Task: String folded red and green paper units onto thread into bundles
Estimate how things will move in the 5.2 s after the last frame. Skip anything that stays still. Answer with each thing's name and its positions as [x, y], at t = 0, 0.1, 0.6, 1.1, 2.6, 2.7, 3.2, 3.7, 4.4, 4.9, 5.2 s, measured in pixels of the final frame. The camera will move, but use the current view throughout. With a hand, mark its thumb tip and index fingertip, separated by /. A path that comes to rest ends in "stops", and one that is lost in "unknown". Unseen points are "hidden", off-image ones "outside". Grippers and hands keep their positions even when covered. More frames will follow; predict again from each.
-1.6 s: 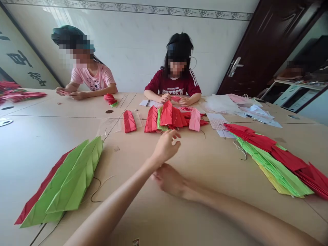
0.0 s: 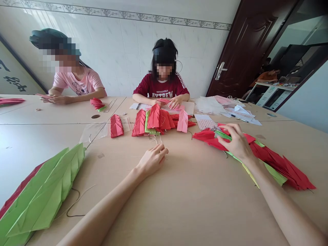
string of folded red paper units: [233, 146] [230, 146] [208, 147] [192, 161] [170, 167] [170, 167] [178, 160] [182, 154] [183, 151] [180, 151] [180, 151]
left hand: [162, 154]/[167, 155] [163, 154]/[167, 156] [163, 154]/[167, 156] [165, 157]/[168, 159] [149, 172]/[166, 151] [143, 173]/[158, 152] [146, 158]/[149, 149] [159, 155]/[159, 148] [145, 149]/[151, 142] [156, 158]/[158, 148] [155, 156]/[155, 147]
right hand: [219, 135]/[219, 126] [213, 140]/[215, 129] [195, 152]/[193, 145] [201, 166]/[198, 158] [191, 170]/[185, 156] [193, 175]/[186, 158] [196, 160]/[198, 162] [187, 161]/[186, 149] [189, 158]/[187, 149] [167, 158]/[165, 145] [171, 156]/[168, 145]

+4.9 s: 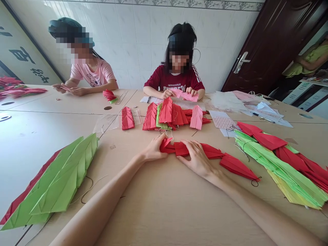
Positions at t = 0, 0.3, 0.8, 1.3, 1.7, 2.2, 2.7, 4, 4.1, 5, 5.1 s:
string of folded red paper units: [197, 150] [198, 150] [202, 151] [194, 150] [194, 151] [193, 150] [192, 152] [189, 154] stops
left hand: [167, 154]/[169, 144] [166, 152]/[167, 143] [171, 157]/[178, 142] [175, 156]/[180, 141] [172, 157]/[178, 143] [178, 156]/[179, 143] [171, 154]/[174, 146] [191, 162]/[189, 150] [190, 161]/[189, 150] [188, 164]/[189, 149] [188, 164]/[189, 150]
right hand: [179, 155]/[177, 142] [183, 154]/[181, 142] [186, 156]/[179, 142] [196, 153]/[187, 144] [193, 150]/[187, 148] [191, 147]/[186, 145] [188, 153]/[183, 149] [207, 154]/[202, 154] [205, 153]/[200, 154] [195, 149]/[189, 149] [196, 148]/[189, 149]

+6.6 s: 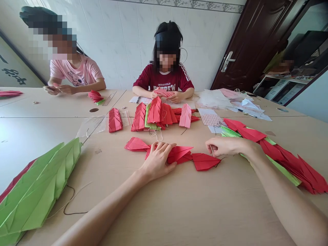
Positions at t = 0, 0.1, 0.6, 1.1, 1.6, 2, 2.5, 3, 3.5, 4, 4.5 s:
string of folded red paper units: [175, 154] [175, 154] [175, 154] [174, 153] [174, 154] [174, 154] [174, 154] [174, 153] [174, 153] [172, 153] [168, 153]
left hand: [174, 162]/[178, 147] [174, 161]/[178, 146] [174, 162]/[187, 154] [178, 166]/[190, 164] [177, 166]/[190, 164] [179, 166]/[191, 165] [179, 167]/[190, 164] [178, 166]/[189, 163] [172, 159]/[181, 156] [163, 151]/[171, 150] [140, 142]/[145, 139]
right hand: [219, 155]/[213, 154] [217, 155]/[212, 154] [212, 164]/[199, 156] [216, 166]/[191, 154] [207, 159]/[190, 149] [199, 153]/[187, 148] [201, 148]/[182, 140] [209, 146]/[190, 140] [200, 148]/[188, 144] [195, 152]/[180, 134] [176, 160]/[170, 148]

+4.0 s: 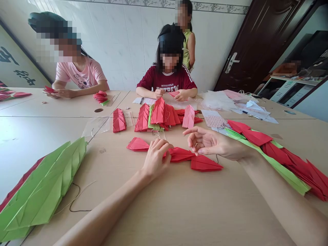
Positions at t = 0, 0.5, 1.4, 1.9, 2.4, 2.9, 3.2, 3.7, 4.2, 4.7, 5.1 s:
string of folded red paper units: [176, 154] [172, 153] [181, 152] [181, 149] [184, 151] [182, 151] [182, 151] [175, 151] [183, 152] [186, 150] [188, 149]
left hand: [166, 151]/[174, 150] [143, 142]/[149, 139] [143, 149]/[151, 145] [145, 148]/[147, 143] [172, 155]/[173, 150] [177, 163]/[184, 156] [177, 163]/[184, 157] [139, 141]/[145, 136] [149, 149]/[155, 143] [153, 150]/[157, 143] [155, 151]/[156, 144]
right hand: [199, 153]/[184, 135] [179, 161]/[173, 149] [198, 159]/[188, 150] [195, 152]/[189, 144] [209, 155]/[201, 150] [202, 149]/[194, 146] [212, 156]/[200, 148] [178, 162]/[173, 145] [178, 153]/[174, 154] [172, 157]/[168, 148] [169, 156]/[168, 150]

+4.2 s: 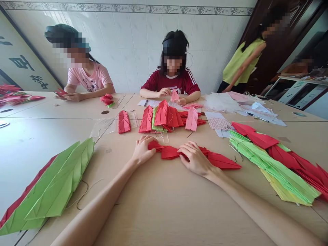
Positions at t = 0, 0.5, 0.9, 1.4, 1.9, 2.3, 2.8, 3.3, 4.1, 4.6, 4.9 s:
string of folded red paper units: [186, 153] [189, 151] [190, 151] [190, 150] [190, 150] [190, 150] [190, 151] [193, 152] stops
left hand: [153, 149]/[158, 144] [157, 151]/[160, 144] [158, 151]/[159, 145] [158, 153]/[159, 144] [161, 154]/[160, 146] [160, 154]/[159, 146] [164, 156]/[162, 147] [173, 160]/[167, 149] [173, 163]/[171, 149] [173, 164]/[176, 149] [167, 161]/[171, 149]
right hand: [181, 154]/[177, 155] [175, 158]/[171, 149] [172, 157]/[171, 151] [176, 152]/[174, 149] [176, 152]/[175, 151] [178, 152]/[176, 151] [176, 154]/[175, 152] [174, 158]/[172, 154] [193, 147]/[185, 146] [186, 151]/[180, 152] [182, 152]/[180, 154]

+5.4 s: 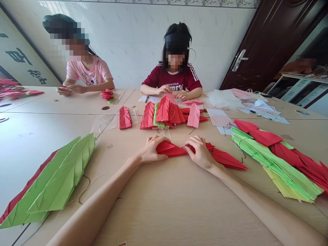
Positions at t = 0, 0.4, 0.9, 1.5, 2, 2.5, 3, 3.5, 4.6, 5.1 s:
left hand: [167, 157]/[171, 144] [168, 152]/[170, 143] [166, 144]/[169, 141] [165, 143]/[168, 140] [164, 142]/[168, 137] [162, 147]/[167, 138] [175, 150]/[181, 142] [168, 148]/[172, 145] [171, 145]/[172, 147] [165, 148]/[172, 145]
right hand: [186, 146]/[185, 150] [186, 146]/[186, 150] [186, 147]/[187, 151] [189, 146]/[189, 150] [194, 144]/[193, 147] [195, 143]/[193, 146] [191, 147]/[186, 144] [185, 145]/[183, 149] [188, 144]/[183, 148] [186, 146]/[182, 147]

